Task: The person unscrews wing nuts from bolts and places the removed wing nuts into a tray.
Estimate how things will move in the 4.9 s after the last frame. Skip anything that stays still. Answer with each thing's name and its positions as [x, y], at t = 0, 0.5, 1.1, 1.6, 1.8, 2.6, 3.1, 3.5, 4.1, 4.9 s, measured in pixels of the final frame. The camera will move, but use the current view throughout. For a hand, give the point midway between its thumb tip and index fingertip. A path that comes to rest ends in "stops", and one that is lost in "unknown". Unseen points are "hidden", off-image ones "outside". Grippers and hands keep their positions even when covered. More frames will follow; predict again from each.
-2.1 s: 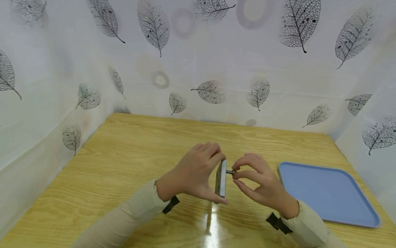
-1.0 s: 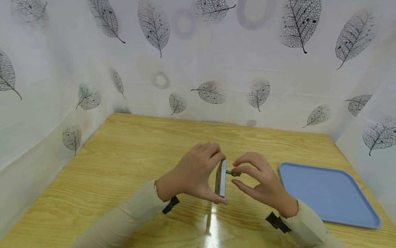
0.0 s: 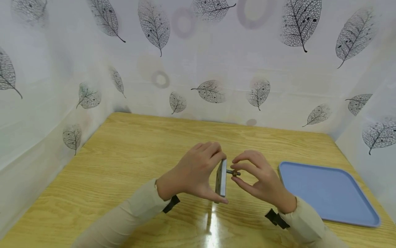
right hand: [232, 175] [234, 170] [237, 167] [235, 171] [235, 172] [235, 170] [234, 175] [233, 175] [235, 165] [231, 174]

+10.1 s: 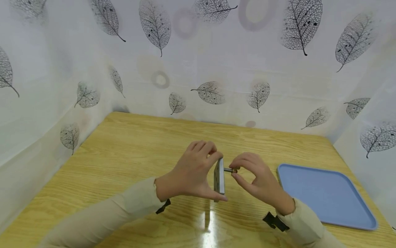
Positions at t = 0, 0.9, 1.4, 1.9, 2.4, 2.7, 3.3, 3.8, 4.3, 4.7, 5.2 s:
right hand: [230, 172] [231, 172] [232, 176] [235, 182] [236, 169] [234, 172] [238, 180] [240, 169] [241, 176] [237, 169] [238, 176]

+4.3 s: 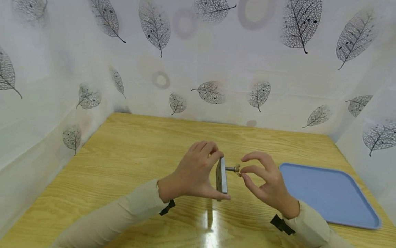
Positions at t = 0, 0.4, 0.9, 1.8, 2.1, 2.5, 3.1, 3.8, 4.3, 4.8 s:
right hand: [241, 175] [237, 168] [238, 175] [236, 174] [239, 179] [235, 169] [236, 171] [236, 167] [234, 173] [235, 177]

